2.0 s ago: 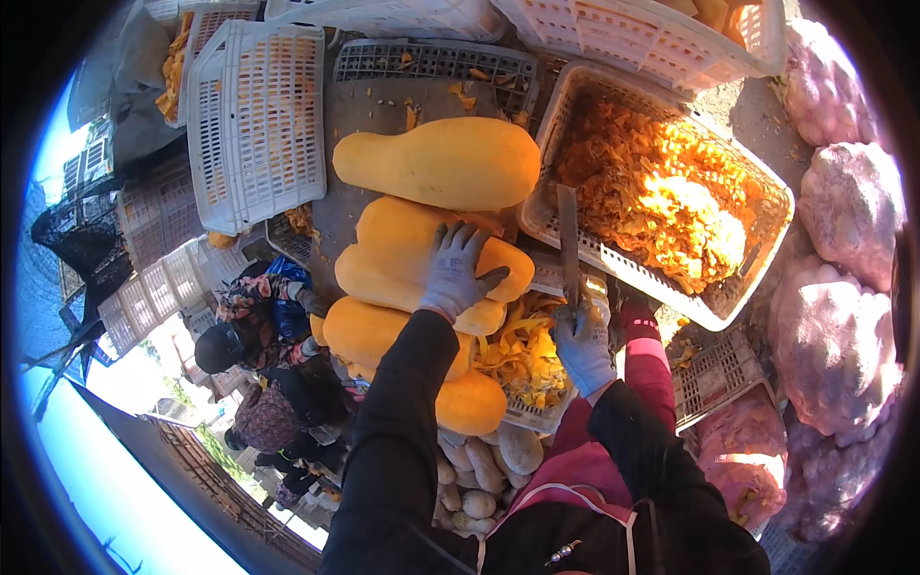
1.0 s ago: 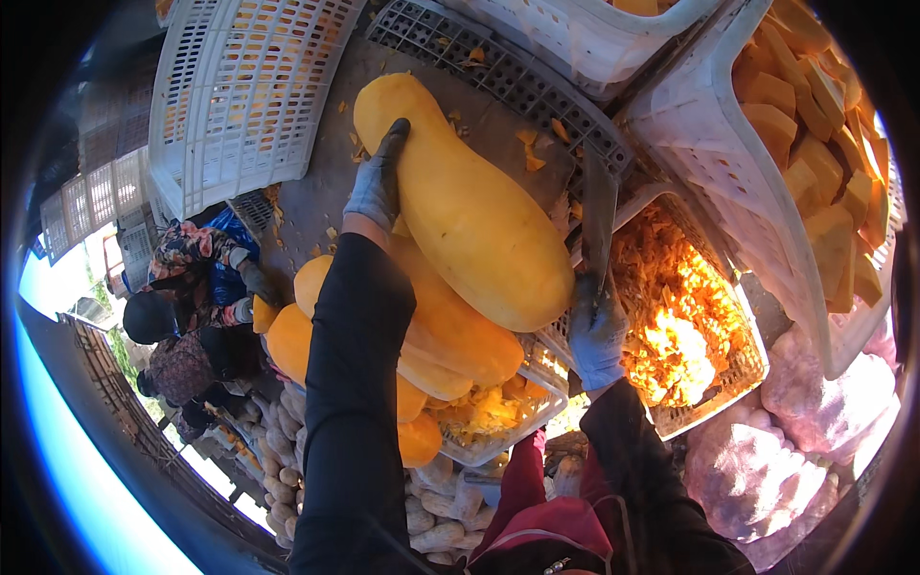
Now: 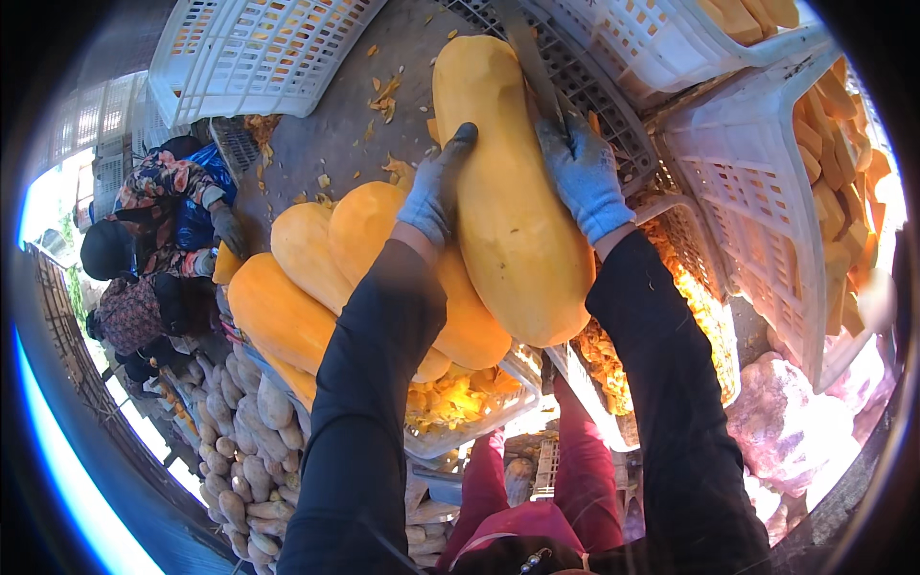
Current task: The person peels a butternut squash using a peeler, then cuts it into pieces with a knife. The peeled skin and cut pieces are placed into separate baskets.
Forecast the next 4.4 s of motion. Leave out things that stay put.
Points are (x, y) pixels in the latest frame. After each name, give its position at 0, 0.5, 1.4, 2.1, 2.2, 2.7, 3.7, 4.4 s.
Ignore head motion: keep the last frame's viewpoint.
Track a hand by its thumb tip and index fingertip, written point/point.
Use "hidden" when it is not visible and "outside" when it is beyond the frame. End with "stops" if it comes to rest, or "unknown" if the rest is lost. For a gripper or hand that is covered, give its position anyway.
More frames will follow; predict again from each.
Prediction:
large peeled butternut squash: (510, 194) (576, 263) (412, 134) (474, 153) (456, 149) (444, 155) (448, 149) (444, 144)
steel cleaver knife: (532, 65) (659, 253) (527, 248) (633, 255) (604, 240) (545, 309) (524, 247) (535, 218)
left hand: (469, 126)/(485, 133) (565, 278)/(549, 219) (421, 274)/(379, 136) (524, 275)/(574, 200) (512, 264)/(562, 195) (490, 264)/(543, 194) (495, 242)/(547, 168) (506, 250)/(552, 174)
right hand: (546, 124)/(555, 106) (625, 296)/(638, 268) (493, 211)/(569, 108) (571, 290)/(564, 274) (559, 289)/(555, 272) (511, 369)/(518, 350) (498, 338)/(535, 299) (516, 314)/(534, 290)

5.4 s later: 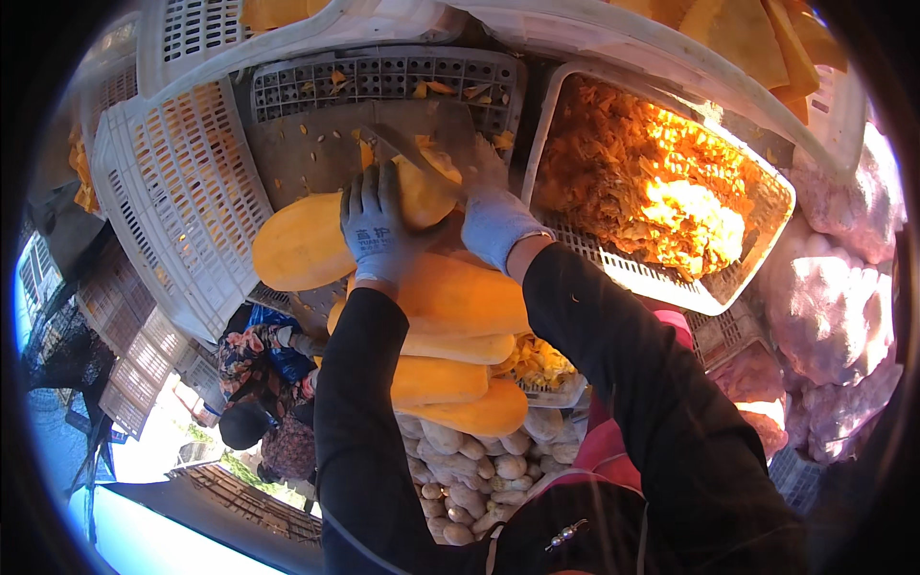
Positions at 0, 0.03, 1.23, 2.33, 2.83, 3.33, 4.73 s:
steel cleaver knife: (420, 158) (421, 157) (415, 112) (618, 267) (568, 277) (533, 253) (385, 236)
left hand: (444, 216)/(389, 161) (445, 215)/(391, 160) (447, 212)/(387, 170) (323, 180)/(265, 146) (444, 238)/(394, 181) (432, 224)/(395, 194) (283, 228)/(258, 239)
right hand: (467, 233)/(474, 209) (468, 229)/(473, 204) (456, 155)/(463, 129) (644, 327)/(646, 324) (610, 316)/(595, 278) (575, 318)/(566, 279) (449, 246)/(418, 230)

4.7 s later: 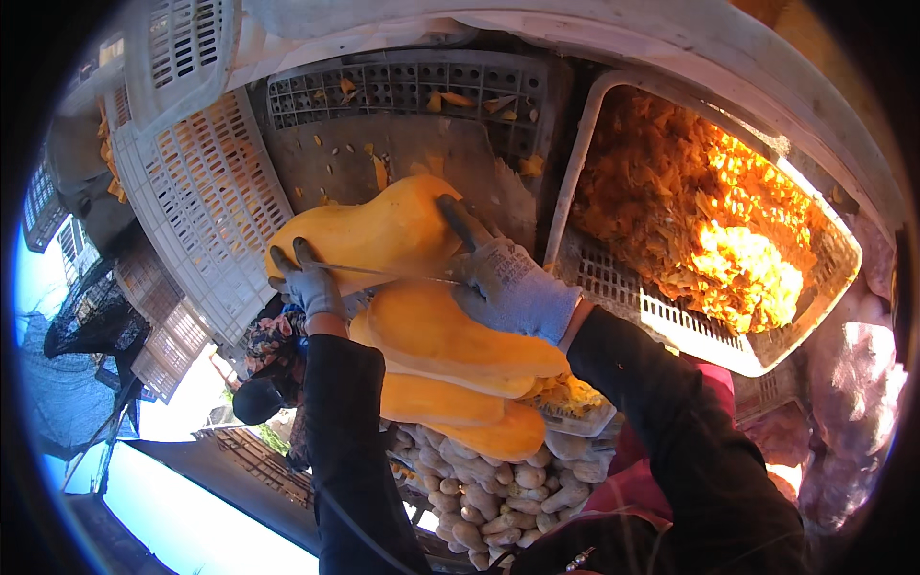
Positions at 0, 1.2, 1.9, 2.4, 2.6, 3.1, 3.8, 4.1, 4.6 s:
large peeled butternut squash: (371, 237) (376, 259) (377, 254) (377, 257) (374, 245) (375, 238) (356, 237) stops
steel cleaver knife: (388, 273) (407, 209) (484, 243) (429, 193) (506, 203) (541, 227) (427, 188) (459, 148) (115, 189)
left hand: (300, 240)/(277, 248) (347, 258)/(322, 242) (341, 258)/(317, 242) (345, 256)/(320, 238) (337, 235)/(318, 225) (387, 232)/(356, 207) (376, 198)/(343, 188) (371, 182)/(340, 175) (408, 230)/(334, 190)
right hand: (459, 289)/(427, 267) (479, 269)/(472, 243) (508, 279)/(500, 240) (488, 254)/(482, 223) (520, 253)/(517, 215) (568, 306)/(562, 270) (498, 267)/(488, 222) (512, 224)/(511, 200) (324, 324)/(306, 272)

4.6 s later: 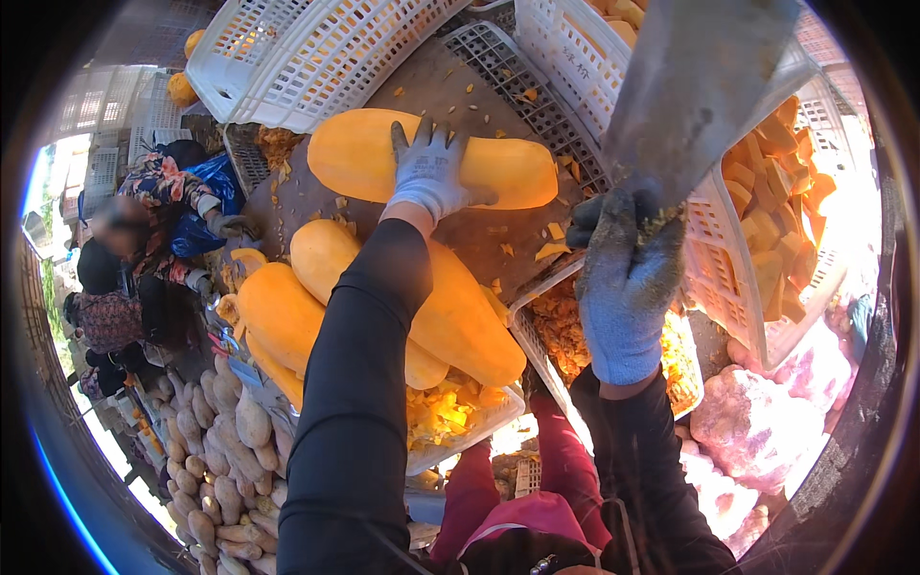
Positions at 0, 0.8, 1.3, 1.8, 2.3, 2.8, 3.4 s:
large peeled butternut squash: (428, 161) (418, 171) (418, 171) (418, 171) (418, 171) (420, 176) (418, 195)
steel cleaver knife: (690, 86) (610, 249) (604, 444) (582, 411) outside (533, 202) (522, 220)
left hand: (488, 199)/(465, 125) (368, 329)/(356, 310) (437, 503)/(431, 486) (441, 501)/(436, 484) (428, 448)/(420, 426) (518, 135)/(482, 112) (530, 142)/(511, 138)
right hand: (606, 208)/(608, 180) (599, 335)/(608, 304) (607, 483)/(613, 465) (583, 469)/(589, 455) (584, 211)/(596, 153) (523, 251)/(533, 243) (527, 249)/(538, 243)

